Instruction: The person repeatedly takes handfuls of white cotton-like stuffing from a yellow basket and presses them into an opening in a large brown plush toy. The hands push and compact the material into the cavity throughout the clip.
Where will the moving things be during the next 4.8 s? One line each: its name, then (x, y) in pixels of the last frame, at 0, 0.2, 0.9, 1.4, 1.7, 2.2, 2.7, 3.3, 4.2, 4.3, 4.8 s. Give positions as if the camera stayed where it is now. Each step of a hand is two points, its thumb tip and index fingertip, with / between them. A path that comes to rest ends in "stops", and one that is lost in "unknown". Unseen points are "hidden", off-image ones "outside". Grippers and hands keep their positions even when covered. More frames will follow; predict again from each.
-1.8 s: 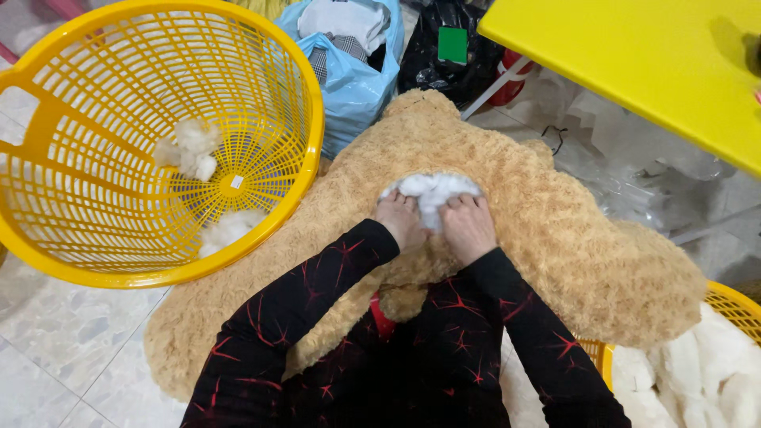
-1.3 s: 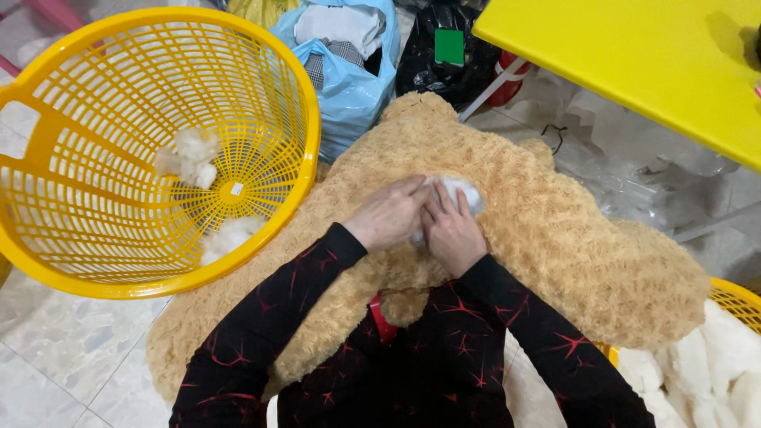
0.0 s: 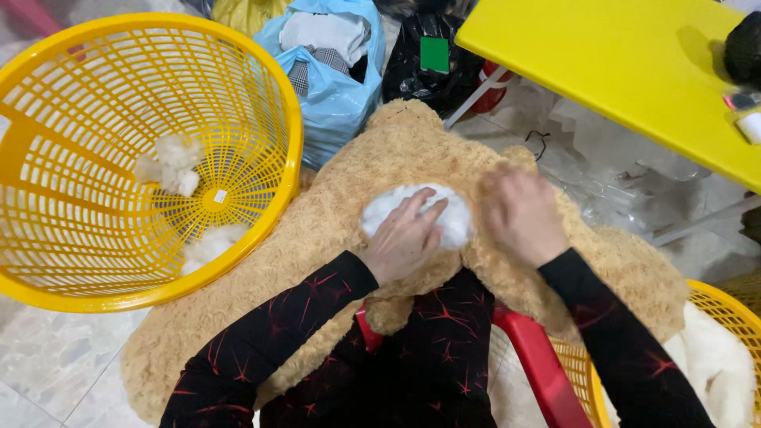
large brown plush toy: (428, 220) (426, 219) (427, 222) (426, 217) (422, 215) (423, 226) (414, 229) (412, 232) (427, 226) stops
large wad of white stuffing: (415, 215) (415, 216) (403, 218) (397, 215) (410, 204) (413, 227) (400, 244) (399, 243) (389, 239) stops
left hand: (436, 230)/(441, 201) (460, 250)/(455, 204) (428, 255)/(420, 220) (442, 210)/(448, 204) (399, 220)/(416, 207) (409, 183)/(417, 158) (394, 206)/(404, 179) (398, 203)/(406, 177) (434, 246)/(435, 243) (434, 251)/(435, 248) (437, 254)/(438, 250)
right hand: (489, 204)/(490, 176) (532, 188)/(527, 186) (540, 258)/(564, 203) (499, 252)/(516, 209) (437, 254)/(431, 218) (408, 209)/(417, 205) (433, 215)/(443, 216) (432, 233)/(445, 222) (571, 230)/(568, 213) (574, 236)/(572, 214) (567, 248)/(572, 224)

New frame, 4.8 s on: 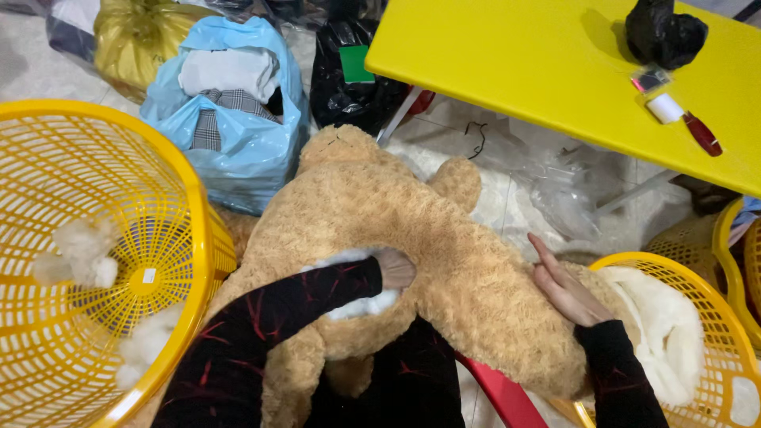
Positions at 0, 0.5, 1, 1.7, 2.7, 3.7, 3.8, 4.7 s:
large wad of white stuffing: (354, 283) (371, 275) (359, 252) (368, 267) (371, 265) (367, 271) (378, 259) (365, 266)
left hand: (404, 283)/(405, 276) (333, 293)/(340, 271) (418, 250)/(418, 247) (367, 322)/(405, 289) (315, 302)/(298, 254) (333, 293)/(334, 282) (335, 288)/(335, 266) (348, 295)/(338, 274)
right hand: (532, 268)/(533, 235) (465, 275)/(470, 238) (518, 260)/(526, 223) (487, 266)/(484, 236) (330, 313)/(314, 297) (397, 295)/(380, 270) (380, 304)/(360, 275) (385, 282)/(375, 258)

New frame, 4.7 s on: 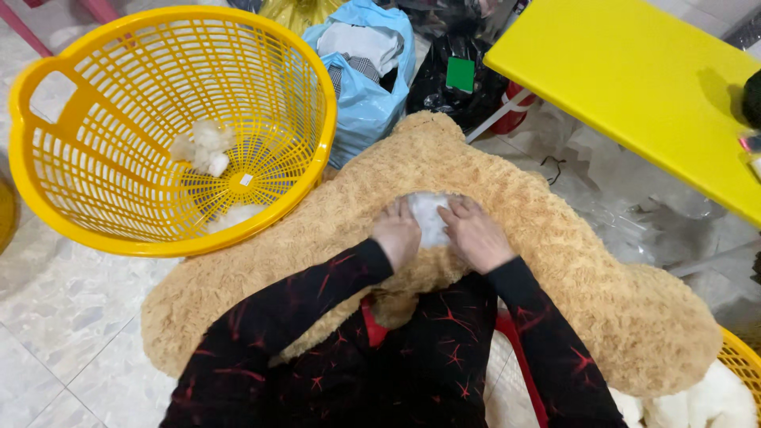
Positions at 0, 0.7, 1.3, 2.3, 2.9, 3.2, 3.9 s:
large yellow plastic basket: (175, 131) (175, 131) (205, 129) (192, 125) (178, 120) stops
handful of white stuffing: (235, 216) (235, 216) (235, 216) (247, 139) (368, 159) (451, 203) (453, 198)
left hand: (410, 233)/(406, 215) (391, 253)/(395, 243) (245, 179)/(242, 165) (255, 139)/(256, 129) (363, 179)/(369, 156) (416, 203)/(427, 202) (434, 198)/(428, 161)
right hand: (446, 232)/(443, 210) (439, 266)/(435, 230) (280, 179)/(277, 166) (269, 178)/(289, 112) (387, 173)/(372, 144) (479, 213)/(467, 190) (483, 222)/(475, 191)

